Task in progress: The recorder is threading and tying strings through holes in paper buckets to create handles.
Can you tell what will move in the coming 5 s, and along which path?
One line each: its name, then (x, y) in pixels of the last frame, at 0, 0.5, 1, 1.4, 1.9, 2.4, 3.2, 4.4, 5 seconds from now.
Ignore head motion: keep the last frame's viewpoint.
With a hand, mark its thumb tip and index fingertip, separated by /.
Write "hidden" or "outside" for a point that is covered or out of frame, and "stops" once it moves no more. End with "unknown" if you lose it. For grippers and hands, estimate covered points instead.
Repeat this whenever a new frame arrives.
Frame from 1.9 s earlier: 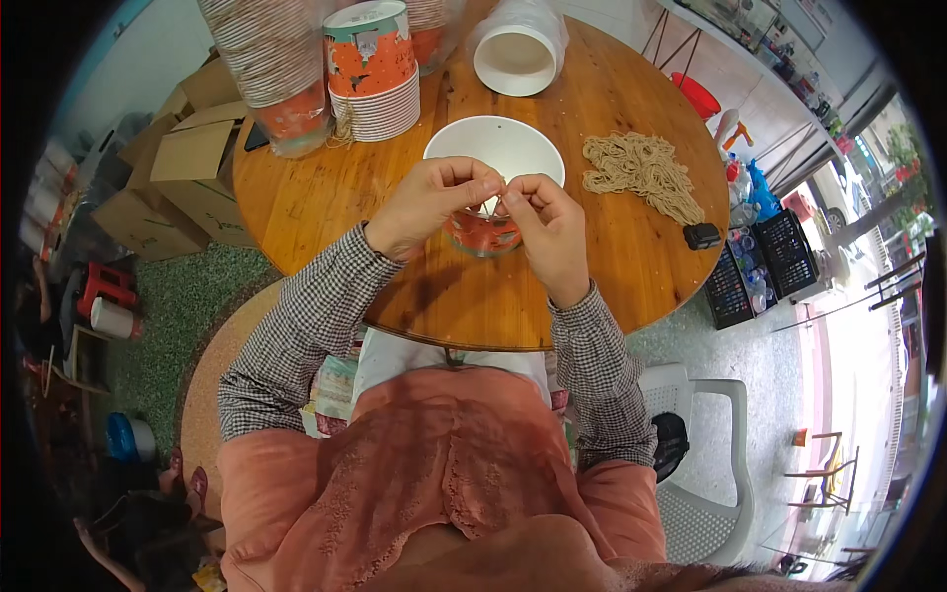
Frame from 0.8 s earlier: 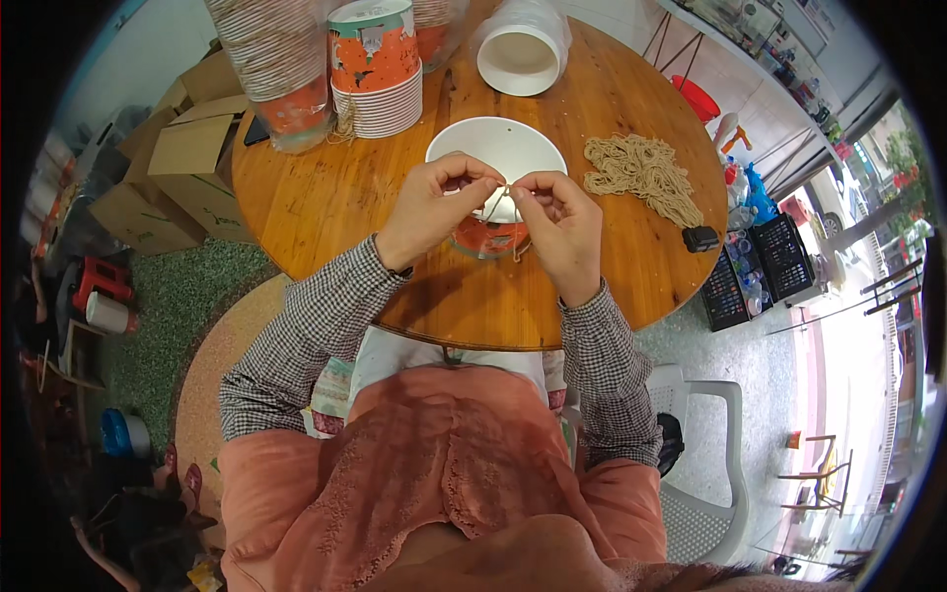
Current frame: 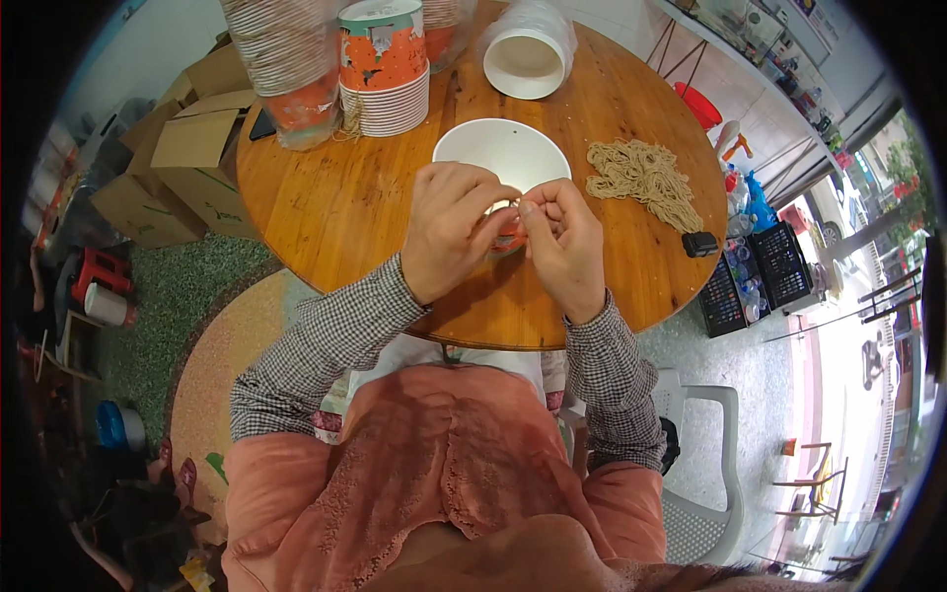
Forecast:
orange and teal paper bucket: (502, 175) (500, 182) (492, 207) (487, 204) (493, 187) (493, 187) (489, 178) (469, 171) (469, 170)
piece of tan twine: (516, 210) (539, 180) (557, 192) (536, 223) (479, 221) (487, 225) (531, 129) (523, 140) (508, 149)
left hand: (507, 212)/(511, 196) (486, 215)/(480, 212) (418, 216)/(430, 197) (449, 299)/(465, 306) (479, 287)/(480, 273) (481, 238)/(480, 246) (463, 235)/(472, 222) (500, 215)/(510, 184) (486, 224)/(484, 217)
right hand: (530, 207)/(529, 205) (589, 148)/(596, 119) (676, 205)/(658, 165) (597, 249)/(583, 232) (505, 270)/(491, 265) (506, 253)/(506, 250) (621, 103)/(619, 105) (520, 215)/(523, 212) (533, 186)/(537, 174)

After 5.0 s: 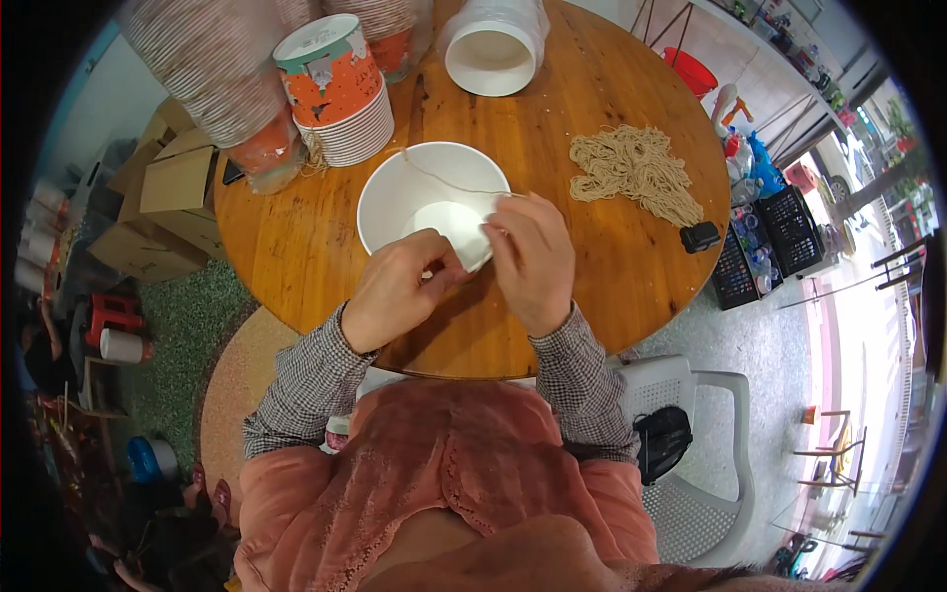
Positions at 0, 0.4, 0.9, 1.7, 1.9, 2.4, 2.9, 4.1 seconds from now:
orange and teal paper bucket: (434, 209) (427, 190) (426, 193) (421, 196) (421, 198) (428, 196) (425, 203) (409, 202)
piece of tan twine: (466, 189) (428, 184) (416, 185) (430, 186) (381, 182) (395, 189) (402, 188) (398, 203)
left hand: (454, 273)/(451, 266) (420, 230)/(421, 209) (433, 241)/(430, 202) (424, 236)/(432, 241) (425, 235)/(432, 242) (432, 240)/(437, 242) (425, 240)/(422, 241) (400, 241)/(398, 242)
right hand: (499, 227)/(501, 215) (439, 235)/(436, 219) (441, 219)/(442, 218) (494, 197)/(486, 187) (463, 230)/(464, 215) (451, 236)/(450, 229) (464, 210)/(466, 202) (430, 244)/(438, 237)

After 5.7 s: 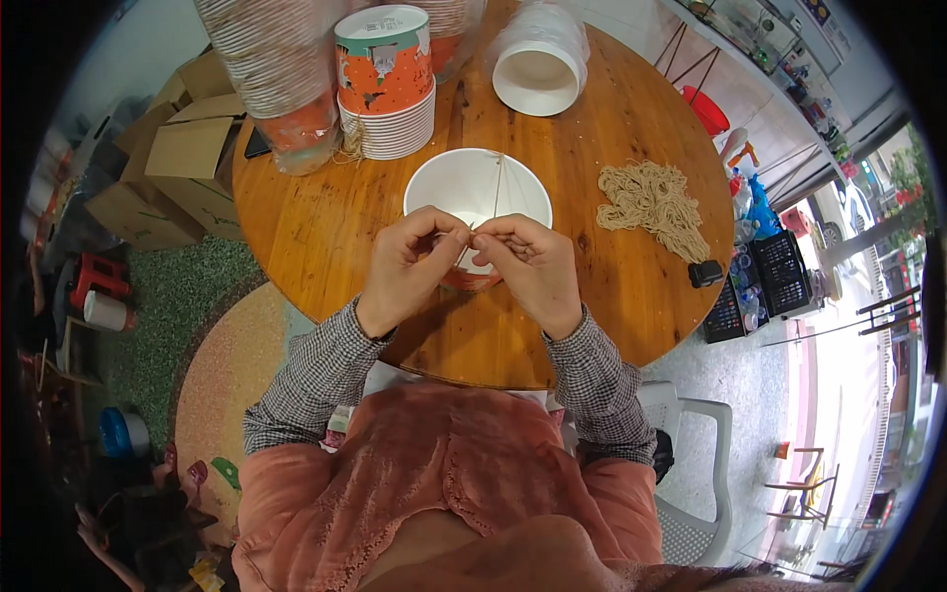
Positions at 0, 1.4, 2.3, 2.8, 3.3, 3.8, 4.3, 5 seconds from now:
orange and teal paper bucket: (478, 209) (481, 206) (473, 217) (474, 219) (476, 224) (479, 224) (486, 229) (516, 154)
piece of tan twine: (496, 200) (498, 199) (502, 209) (489, 212) (502, 213) (505, 221) (569, 231) (505, 167)
left hand: (463, 232)/(468, 236) (460, 237)/(469, 238) (461, 239)/(463, 242) (460, 245)/(465, 241) (470, 279)/(470, 271) (488, 255)/(477, 254) (462, 293)/(460, 282) (446, 186)/(443, 177)
right hand: (482, 240)/(475, 233) (477, 234)/(474, 235) (493, 265)/(471, 229) (483, 246)/(488, 235) (494, 237)/(501, 234) (497, 232)/(502, 217) (582, 224)/(585, 218) (526, 238)/(540, 225)

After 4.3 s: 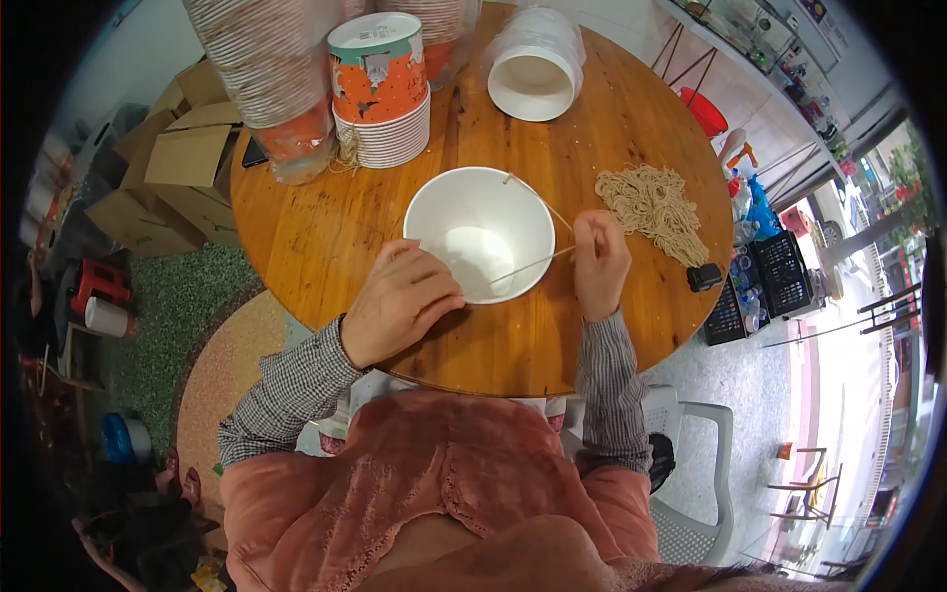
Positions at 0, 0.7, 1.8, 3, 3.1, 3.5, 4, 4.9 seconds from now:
orange and teal paper bucket: (479, 237) (507, 160) (370, 51) (377, 66) stops
piece of tan twine: (562, 237) (496, 175) (356, 95) hidden hidden hidden hidden hidden
orange and teal paper bucket: (531, 84) (531, 84) (531, 84) (531, 84) (528, 85) (528, 85) (532, 126) (456, 159)
left hand: (455, 302)/(452, 292) (437, 195)/(434, 187) (481, 220)/(483, 215) (472, 219)/(474, 214) (472, 219)/(474, 214) (468, 215)/(471, 211) (463, 198)/(454, 164) (446, 197)/(448, 171)
right hand: (575, 230)/(579, 224) (520, 245)/(534, 232) (385, 29)/(395, 9) (572, 85)/(584, 84) (571, 83)/(583, 82) (570, 80)/(581, 81) (576, 119)/(583, 111) (648, 289)/(647, 282)

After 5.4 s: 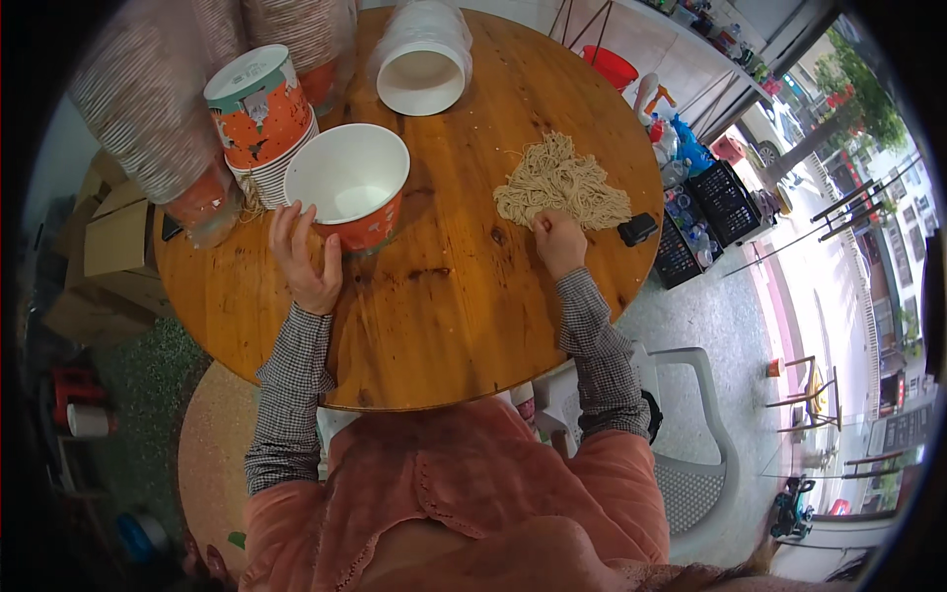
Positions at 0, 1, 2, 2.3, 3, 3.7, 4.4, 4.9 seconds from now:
orange and teal paper bucket: (349, 184) (360, 174) (367, 180) (367, 180) (367, 180) (367, 180) (364, 166) (370, 242)
piece of tan twine: hidden hidden (460, 276) (469, 280) (477, 276) (441, 311) (459, 269) (466, 263)
left hand: (333, 233)/(314, 205) (360, 230)/(350, 199) (369, 301)/(381, 320) (383, 303)/(383, 310) (403, 306)/(401, 302) (414, 294)/(410, 291) (417, 193)/(410, 158) (353, 275)/(355, 249)
right hand: (537, 219)/(544, 219) (532, 129)/(534, 132) (393, 306)/(395, 299) (405, 311)/(407, 301) (424, 305)/(428, 297) (439, 297)/(445, 292) (472, 209)/(466, 209) (399, 264)/(405, 255)

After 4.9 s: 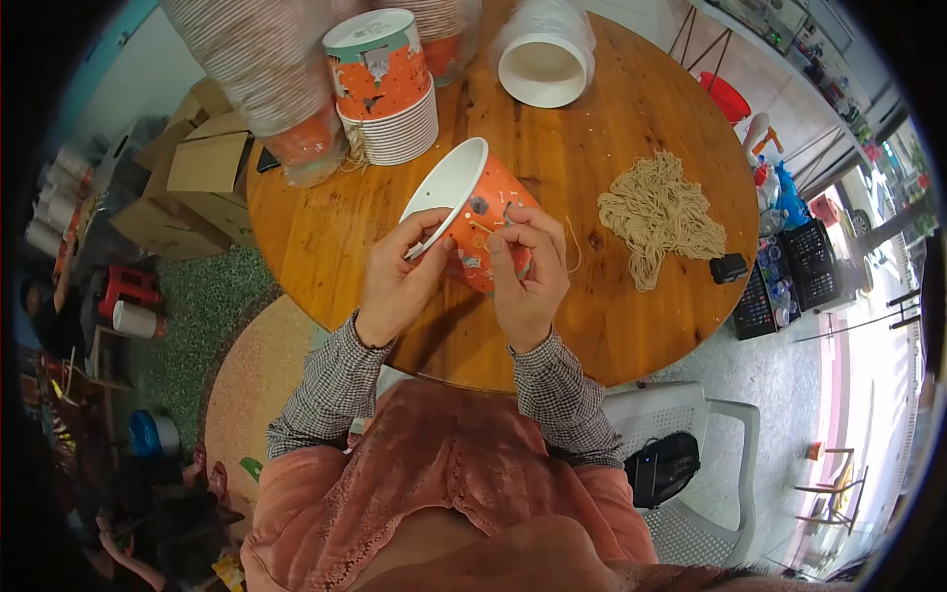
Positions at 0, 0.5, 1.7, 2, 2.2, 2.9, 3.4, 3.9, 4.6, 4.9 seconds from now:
orange and teal paper bucket: (472, 213) (463, 216) (449, 195) (445, 195) (432, 195) (446, 190) (456, 189) (478, 192) (497, 208) (493, 206)
piece of tan twine: (564, 256) (559, 255) (524, 229) (478, 228) (477, 233) (496, 233) (480, 231) (528, 261) (522, 253) (500, 254)
left hand: (448, 240)/(456, 216) (451, 251)/(457, 221) (473, 243)/(470, 237) (464, 227)/(463, 221) (456, 212)/(460, 202) (476, 224)/(479, 220) (479, 198)/(479, 201) (509, 231)/(511, 238) (500, 235)/(497, 236) (504, 226)/(502, 234)
right hand: (498, 241)/(505, 234) (491, 249)/(497, 240) (546, 230)/(547, 221) (490, 229)/(490, 225) (464, 232)/(462, 232) (506, 210)/(502, 212) (513, 233)/(514, 221) (546, 233)/(550, 214) (558, 240)/(564, 232) (517, 250)/(519, 242)

